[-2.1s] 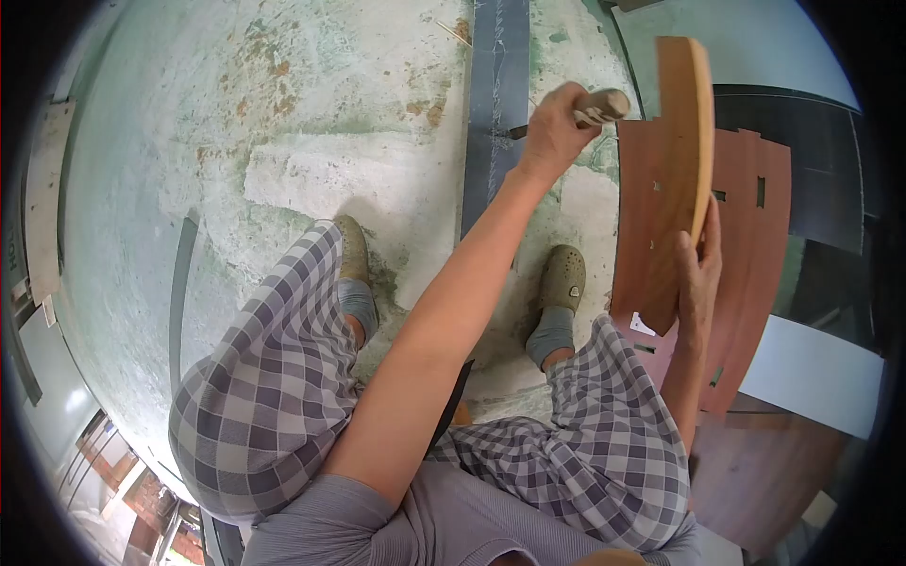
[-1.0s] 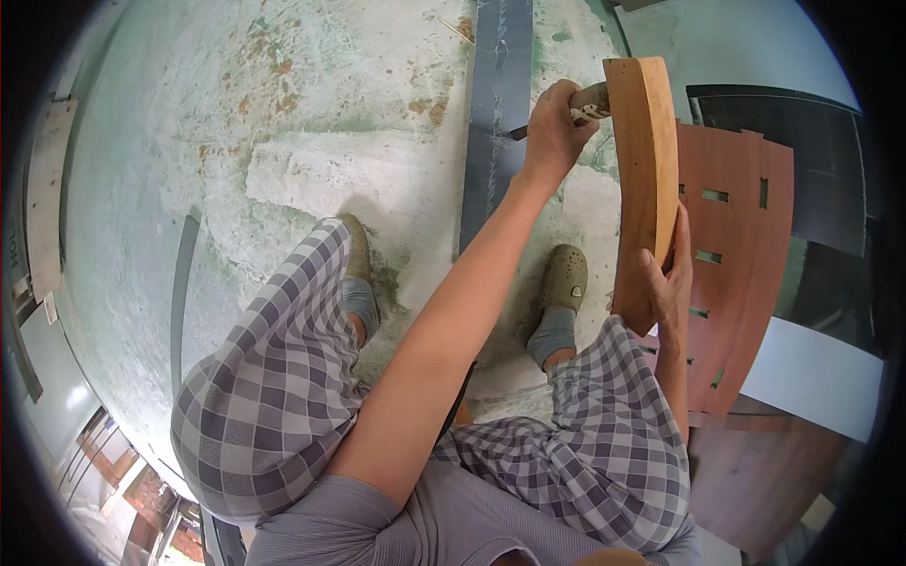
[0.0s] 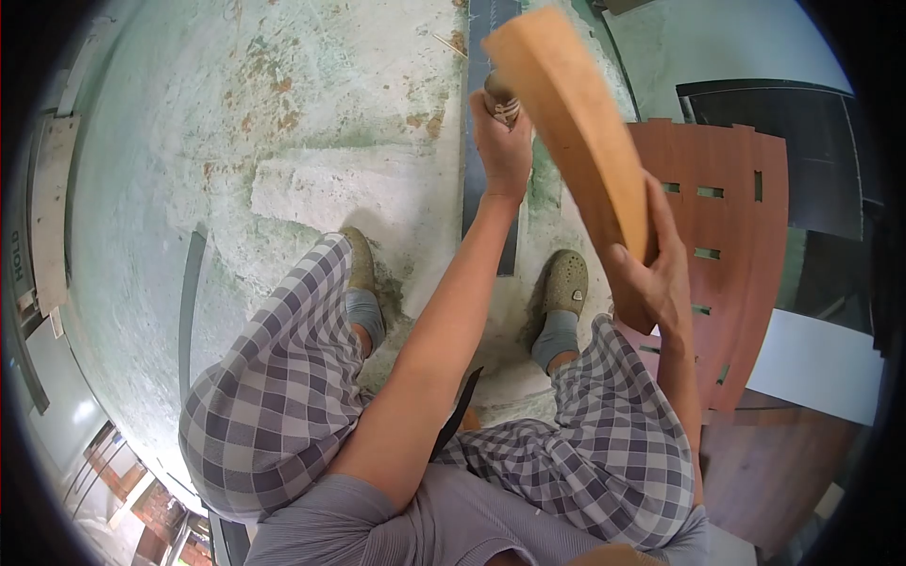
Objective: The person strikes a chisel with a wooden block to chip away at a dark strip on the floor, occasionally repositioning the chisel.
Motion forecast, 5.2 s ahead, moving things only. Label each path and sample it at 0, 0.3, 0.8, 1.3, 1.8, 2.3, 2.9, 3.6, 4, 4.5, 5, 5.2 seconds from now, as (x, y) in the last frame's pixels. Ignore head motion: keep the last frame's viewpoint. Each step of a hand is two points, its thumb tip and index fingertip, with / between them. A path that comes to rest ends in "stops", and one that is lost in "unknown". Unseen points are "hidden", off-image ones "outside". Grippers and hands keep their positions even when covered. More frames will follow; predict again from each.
wooden-handled chisel: (500, 106) (492, 107) (512, 119) (530, 130) (546, 140) (557, 141) (553, 151) (558, 153) (559, 154) (556, 151) (486, 121) hidden
long wooden block: (589, 156) (571, 160) (543, 167) (566, 180) (619, 193) (627, 205) (632, 213) (675, 211) (657, 202) (629, 206) (617, 193) (551, 162)
left hand: (526, 99)/(502, 93) (524, 100)/(501, 93) (512, 128)/(513, 120) (531, 133)/(522, 122) (580, 140)/(566, 116) (581, 148)/(569, 128) (587, 152)/(573, 132) (589, 156)/(579, 139) (589, 157)/(580, 138) (586, 157)/(573, 135) (510, 106)/(488, 102) (494, 115)/(476, 107)
right hand: (613, 251)/(644, 173) (596, 246)/(623, 176) (587, 260)/(609, 181) (592, 271)/(618, 198) (615, 278)/(658, 218) (617, 274)/(657, 216) (617, 287)/(660, 232) (630, 286)/(684, 247) (627, 280)/(673, 233) (607, 276)/(650, 227) (603, 279)/(648, 217) (587, 306)/(642, 213)

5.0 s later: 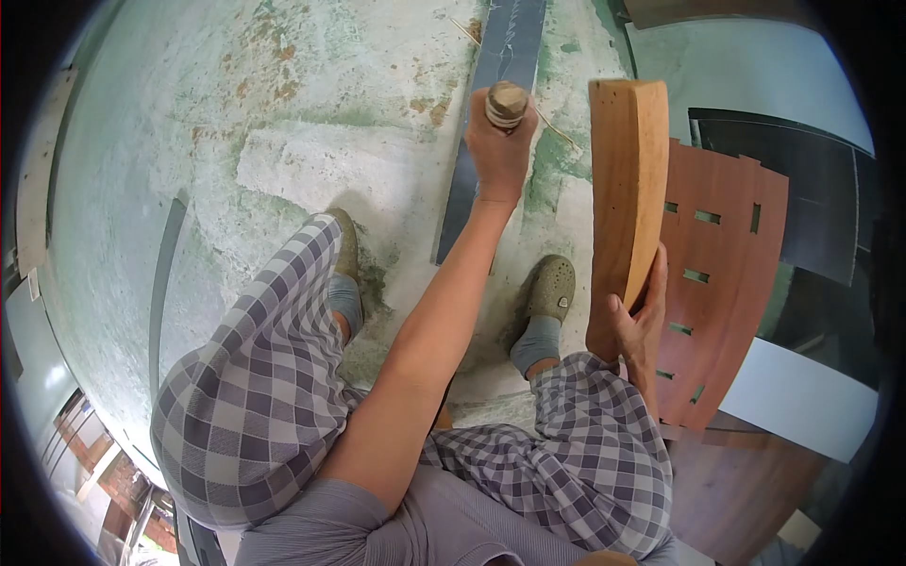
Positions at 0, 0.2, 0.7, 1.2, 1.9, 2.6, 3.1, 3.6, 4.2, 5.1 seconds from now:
wooden-handled chisel: (504, 116) hidden hidden hidden hidden (551, 131) (579, 143) (582, 147) (578, 141) (575, 135)
long wooden block: (628, 209) (575, 171) (513, 181) (526, 177) (523, 189) (612, 210) (673, 225) (701, 223) (640, 212) (634, 212)
left hand: (532, 104)/(509, 96) (514, 111)/(496, 100) (539, 145)/(525, 145) (519, 152)/(506, 124) (520, 155)/(520, 143) (577, 137)/(565, 116) (601, 154)/(594, 129) (602, 155)/(596, 132) (602, 150)/(595, 127) (597, 145)/(590, 123)
right hand: (605, 295)/(655, 238) (592, 324)/(661, 238) (577, 296)/(609, 212) (568, 288)/(606, 207) (557, 294)/(590, 216) (601, 300)/(648, 238) (636, 300)/(682, 257) (651, 314)/(701, 259) (620, 281)/(667, 235) (621, 286)/(663, 234)

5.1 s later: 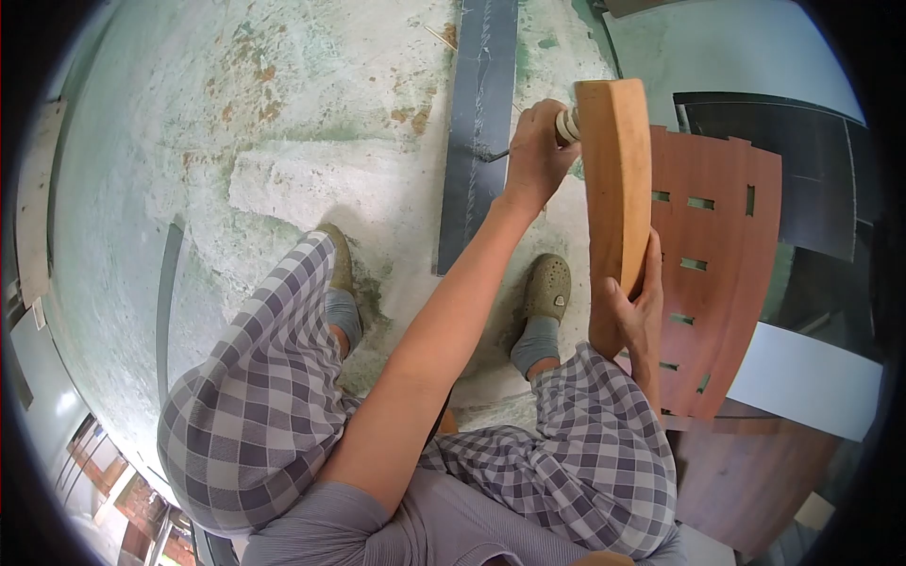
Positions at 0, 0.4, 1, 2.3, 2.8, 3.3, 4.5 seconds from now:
wooden-handled chisel: (552, 133) (549, 128) (537, 125) (541, 154) (537, 154) (540, 142) (474, 127)
long wooden block: (617, 207) (616, 206) (600, 208) (598, 211) (595, 207) (617, 210) (588, 205)
left hand: (576, 141)/(566, 119) (571, 140)/(559, 114) (564, 129)/(549, 113) (569, 166)/(561, 140) (572, 166)/(561, 138) (563, 158)/(548, 137) (502, 122)/(490, 120)
right hand: (609, 283)/(650, 226) (605, 276)/(650, 223) (595, 286)/(637, 224) (597, 294)/(637, 231) (595, 299)/(636, 232) (606, 299)/(647, 229) (599, 306)/(633, 230)

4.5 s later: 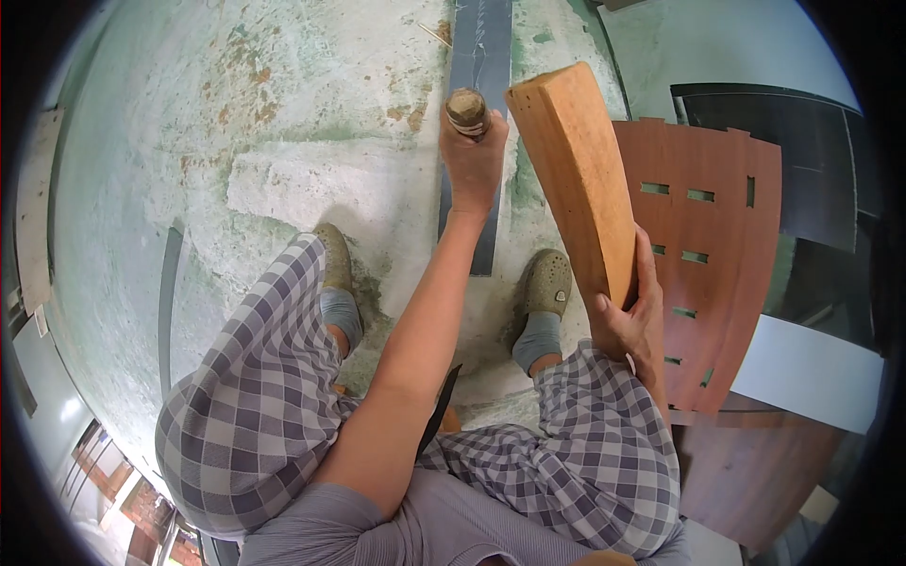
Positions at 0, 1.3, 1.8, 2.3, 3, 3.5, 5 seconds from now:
wooden-handled chisel: (469, 122) (489, 133) (483, 131) (524, 137) (521, 134) (519, 132) (519, 125)
long wooden block: (586, 198) (565, 183) (565, 189) (627, 177) (568, 193) (594, 189) (612, 185)
left hand: (497, 116)/(485, 114) (525, 126)/(507, 118) (522, 125)/(501, 119) (548, 139)/(531, 125) (546, 137)/(528, 117) (550, 134)/(529, 120) (550, 129)/(532, 112)
right hand: (599, 300)/(632, 222) (589, 282)/(622, 201) (583, 288)/(615, 207) (626, 285)/(661, 207) (584, 289)/(615, 213) (608, 284)/(637, 214) (606, 293)/(634, 215)

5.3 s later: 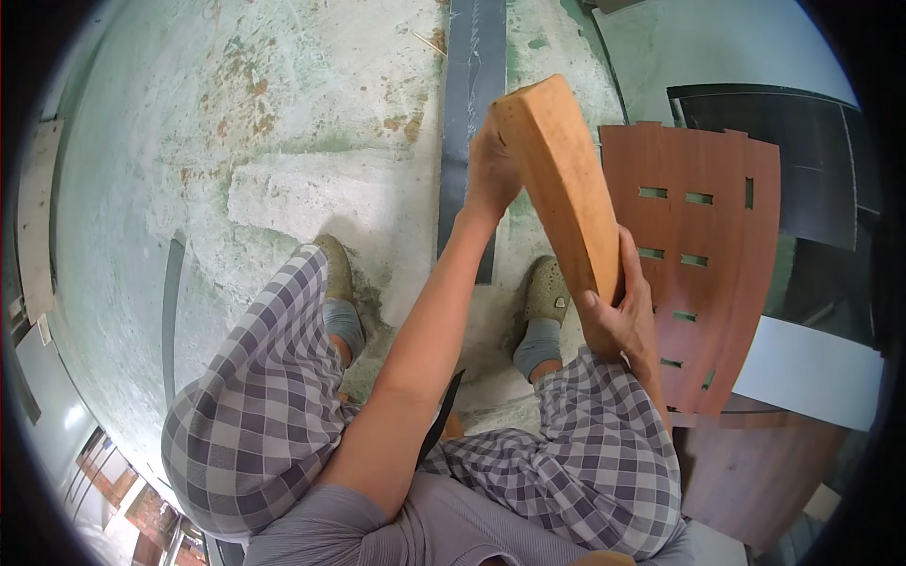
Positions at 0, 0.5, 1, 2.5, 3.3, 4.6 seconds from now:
wooden-handled chisel: (511, 138) (508, 140) (503, 131) hidden (483, 124) (504, 134)
long wooden block: (571, 204) (577, 202) (583, 208) (573, 202) (579, 207) (590, 198)
left hand: (546, 139)/(524, 124) (545, 141)/(525, 121) (543, 134)/(518, 119) (541, 135)/(523, 117) (514, 121)/(501, 111) (531, 136)/(521, 126)

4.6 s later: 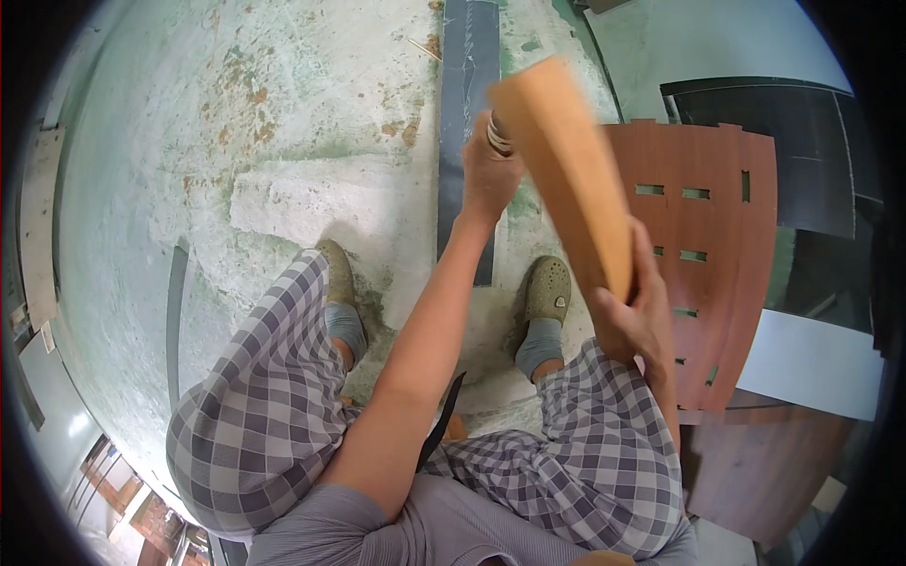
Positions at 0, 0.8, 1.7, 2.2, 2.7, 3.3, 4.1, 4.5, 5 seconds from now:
wooden-handled chisel: (497, 136) (480, 132) (472, 129) (471, 130) (463, 120) (454, 117) (477, 133) (473, 136) (483, 136)
long wooden block: (582, 195) (605, 196) (564, 215) (561, 219) (557, 218) (545, 222) (581, 210) (573, 213) (599, 196)
left hand: (523, 137)/(514, 128) (508, 131)/(501, 129) (511, 131)/(498, 117) (514, 135)/(499, 121) (503, 135)/(499, 130) (477, 141)/(479, 140) (512, 137)/(503, 127) (511, 136)/(499, 124) (515, 141)/(506, 133)
right hand: (596, 296)/(628, 216) (619, 297)/(641, 218) (591, 301)/(612, 229) (589, 303)/(611, 231) (598, 315)/(607, 232) (585, 310)/(596, 234) (611, 306)/(629, 232) (606, 304)/(624, 229) (623, 297)/(642, 217)

